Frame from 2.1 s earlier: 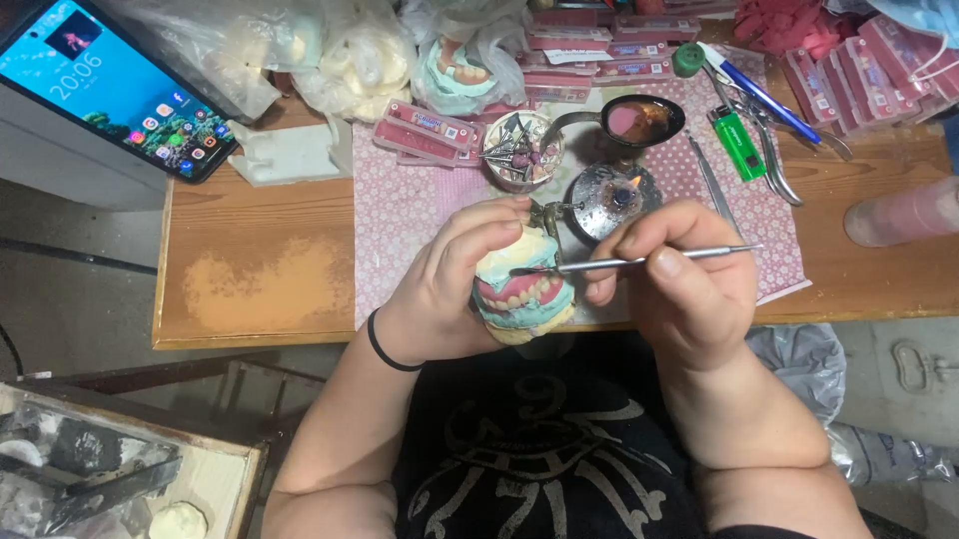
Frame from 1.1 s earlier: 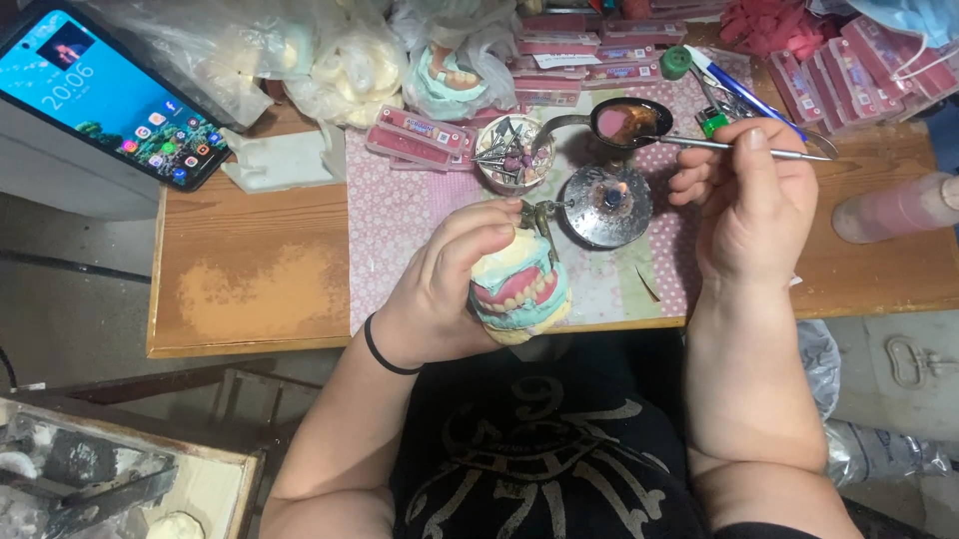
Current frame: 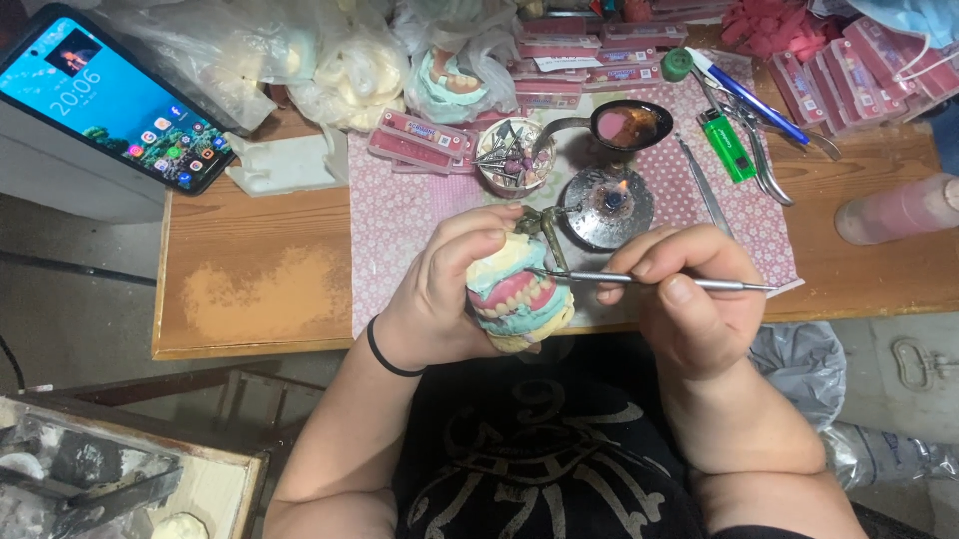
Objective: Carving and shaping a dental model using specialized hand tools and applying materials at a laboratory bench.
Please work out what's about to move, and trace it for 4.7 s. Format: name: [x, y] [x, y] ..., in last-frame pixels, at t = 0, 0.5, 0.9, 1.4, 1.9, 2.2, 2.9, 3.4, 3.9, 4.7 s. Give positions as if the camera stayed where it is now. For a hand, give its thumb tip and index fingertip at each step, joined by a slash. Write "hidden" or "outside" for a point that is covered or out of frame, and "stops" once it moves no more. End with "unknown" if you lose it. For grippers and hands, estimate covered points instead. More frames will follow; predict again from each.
dental model on hinged articulator: [518, 290] [514, 285] [491, 273] [466, 286] [467, 297] [468, 301] [472, 302] [506, 284] [521, 285] [531, 270]
metal wax carving tool: [659, 280] [760, 175] [746, 157] [636, 257] [635, 266] [648, 261] [759, 194] [735, 158] [676, 244] [763, 158]
left hand: [556, 326]/[506, 236] [541, 344]/[498, 225] [478, 328]/[485, 202] [420, 290]/[498, 219] [422, 300]/[506, 231] [424, 304]/[508, 235] [433, 318]/[504, 219] [531, 351]/[439, 224] [545, 296]/[514, 286] [572, 312]/[518, 266]
right hand: [667, 286]/[643, 279] [772, 155]/[746, 156] [768, 137]/[736, 144] [677, 243]/[648, 250] [665, 257]/[643, 254] [672, 256]/[653, 249] [790, 172]/[744, 173] [763, 142]/[725, 147] [714, 225]/[678, 236] [793, 139]/[749, 143]

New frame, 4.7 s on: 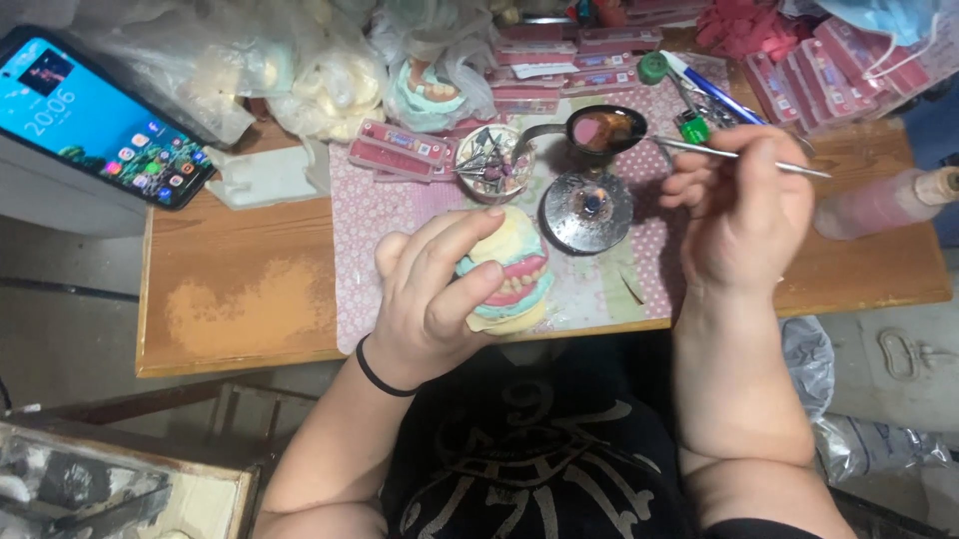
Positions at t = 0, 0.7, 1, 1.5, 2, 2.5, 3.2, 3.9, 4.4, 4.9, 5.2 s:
dental model on hinged articulator: [506, 273] [501, 269] [497, 270] [498, 271] [499, 272] [499, 268] [496, 272] [505, 270] [516, 280] [519, 293] [517, 296]
metal wax carving tool: [734, 156] [671, 222] [636, 253] [646, 247] [662, 218] [706, 154] [636, 244] [713, 147] [695, 181] [637, 245] [634, 265]
left hand: [550, 313]/[490, 269] [537, 299]/[476, 262] [539, 297]/[486, 265] [538, 304]/[485, 276] [537, 304]/[483, 278] [531, 291]/[483, 257] [535, 284]/[489, 256] [530, 288]/[501, 239] [525, 303]/[528, 219] [531, 335]/[538, 225] [530, 337]/[540, 228]
right hand: [761, 136]/[720, 141] [709, 203]/[667, 214] [676, 246]/[635, 249] [686, 234]/[644, 242] [702, 204]/[657, 210] [729, 137]/[701, 141] [655, 236]/[637, 235] [741, 127]/[705, 134] [726, 157]/[687, 169] [648, 232]/[627, 237] [632, 262]/[620, 262]

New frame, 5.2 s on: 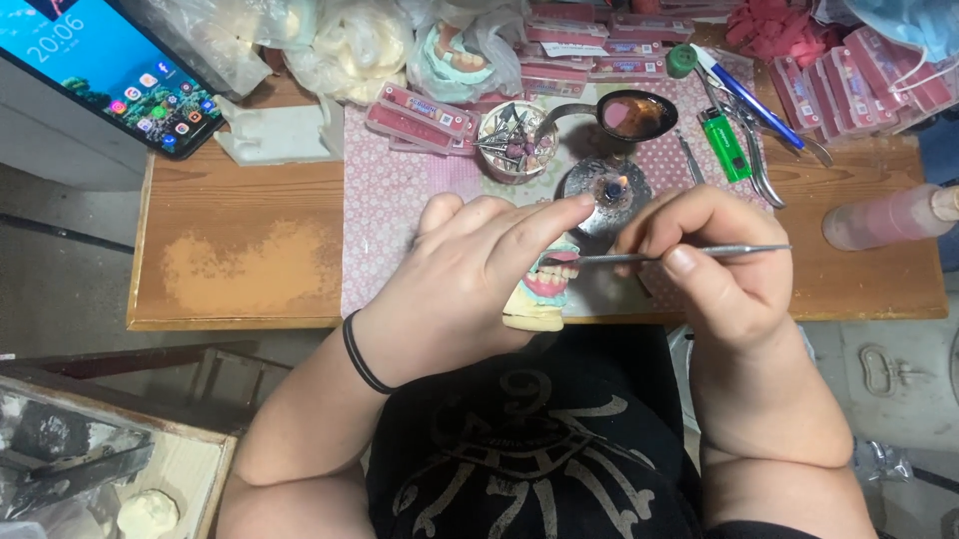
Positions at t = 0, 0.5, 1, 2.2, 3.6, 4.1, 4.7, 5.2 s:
dental model on hinged articulator: [541, 279] [542, 282] [544, 278] [539, 271] [529, 253] [533, 235] [511, 233] [515, 249]
metal wax carving tool: [670, 255] [666, 270] [742, 224] [657, 260] [748, 166] [752, 171] [749, 182] [614, 270]
left hand: [546, 322]/[576, 209] [535, 321]/[579, 210] [530, 339]/[575, 209] [526, 327]/[568, 194] [555, 300]/[538, 190] [563, 279]/[518, 207] [538, 274]/[480, 204] [533, 310]/[470, 219]
right hand: [670, 251]/[653, 251] [664, 268]/[649, 271] [751, 204]/[725, 210] [655, 260]/[636, 254] [777, 151]/[747, 153] [787, 164]/[759, 164] [773, 180]/[757, 168] [541, 310]/[587, 273]

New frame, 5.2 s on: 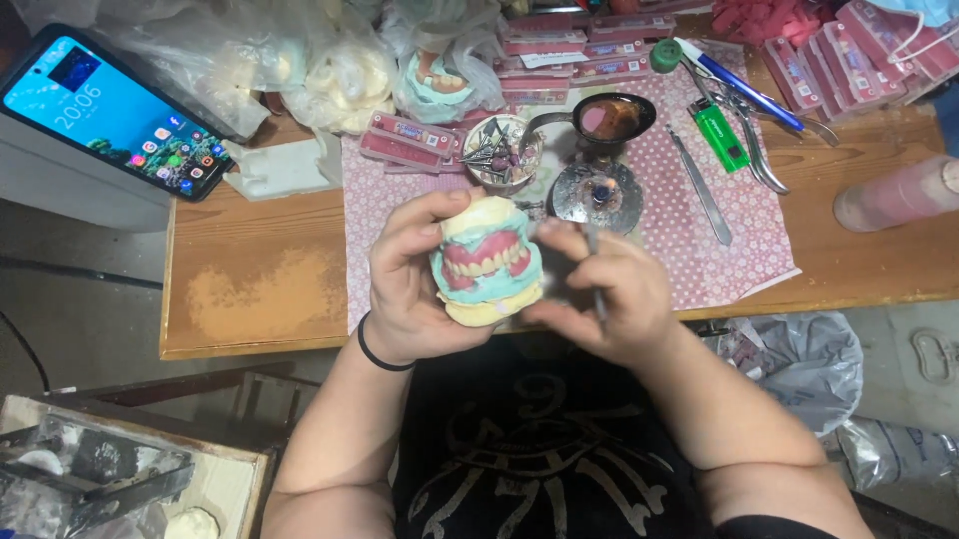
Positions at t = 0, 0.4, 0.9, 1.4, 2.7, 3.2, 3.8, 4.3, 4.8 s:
metal wax carving tool: [596, 273] [599, 267] [725, 197] [711, 154] [661, 259] [714, 137] [617, 270] [652, 264] [721, 132]
left hand: [513, 318]/[435, 237] [523, 326]/[475, 202] [515, 303]/[459, 201] [531, 305]/[470, 206] [521, 302]/[464, 207] [509, 316]/[470, 206] [503, 317]/[480, 209] [499, 317]/[483, 211] [494, 319]/[480, 208]
right hand: [528, 317]/[569, 277] [527, 303]/[568, 313] [716, 199]/[702, 146] [714, 142]/[699, 143] [643, 270]/[645, 252] [721, 120]/[701, 126] [622, 267]/[607, 262] [645, 270]/[642, 258] [722, 115]/[710, 121]

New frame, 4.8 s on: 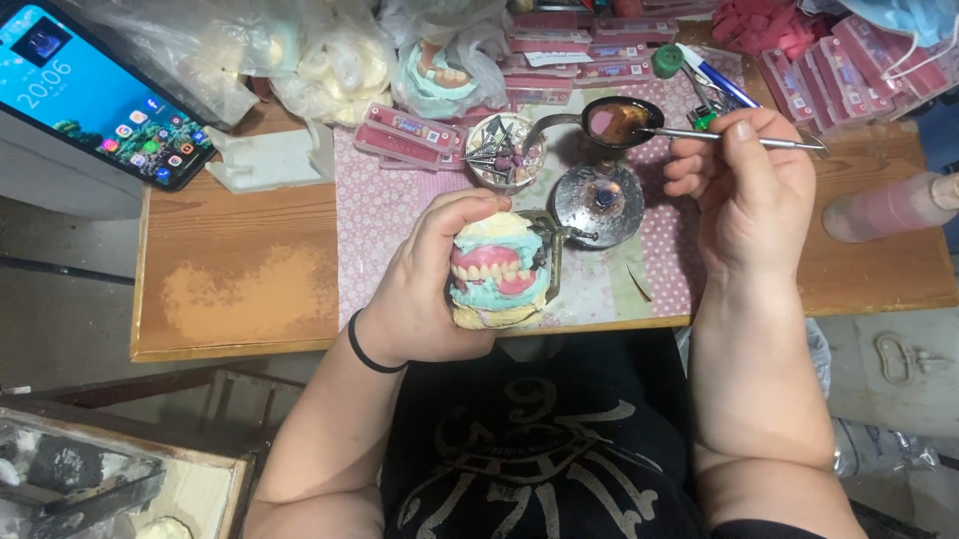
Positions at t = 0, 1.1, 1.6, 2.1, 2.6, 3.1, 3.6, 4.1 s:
metal wax carving tool: [730, 138] [654, 254] [653, 250] [710, 228] [758, 152] [588, 249] [577, 243] [572, 240]
left hand: [498, 321]/[490, 207] [492, 322]/[502, 215] [494, 323]/[502, 219] [502, 322]/[501, 219] [501, 315]/[483, 210] [515, 300]/[464, 200] [535, 321]/[455, 205] [528, 321]/[462, 211]
right hand: [733, 120]/[719, 126] [649, 256]/[650, 242] [642, 252]/[646, 237] [690, 225]/[702, 211] [776, 136]/[781, 134] [502, 338]/[560, 286] [503, 327]/[564, 276] [498, 336]/[561, 270]

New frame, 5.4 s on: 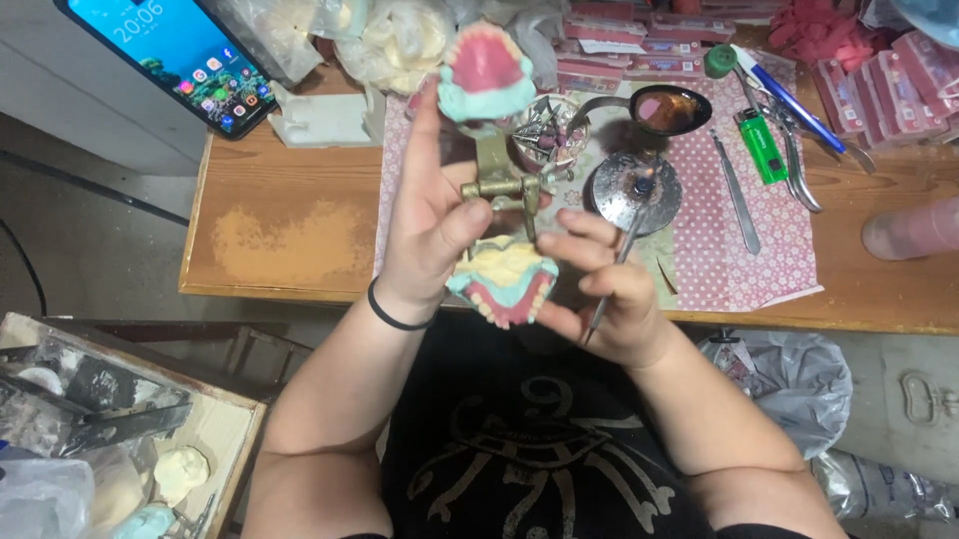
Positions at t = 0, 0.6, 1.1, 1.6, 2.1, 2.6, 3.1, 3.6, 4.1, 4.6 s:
dental model on hinged articulator: [501, 187] [471, 160] [440, 173] [454, 192] [464, 203] [477, 219] [512, 263] [511, 258] [524, 261] [536, 258]
metal wax carving tool: [620, 258] [781, 224] [779, 203] [634, 273] [578, 241] [583, 238] [597, 238] [599, 237] [620, 246] [628, 246]
left hand: [488, 205]/[443, 79] [466, 181]/[375, 64] [418, 163]/[364, 115] [430, 175]/[417, 133] [415, 152]/[413, 113] [393, 145]/[431, 105] [471, 244]/[515, 198] [524, 316]/[519, 199] [530, 313]/[529, 211] [533, 314]/[530, 207]
right hand: [537, 317]/[587, 289] [779, 212]/[761, 191] [775, 220]/[773, 187] [557, 314]/[605, 274] [509, 336]/[570, 272] [522, 326]/[576, 264] [524, 317]/[593, 259] [539, 317]/[590, 257] [527, 328]/[603, 276] [524, 325]/[603, 280]

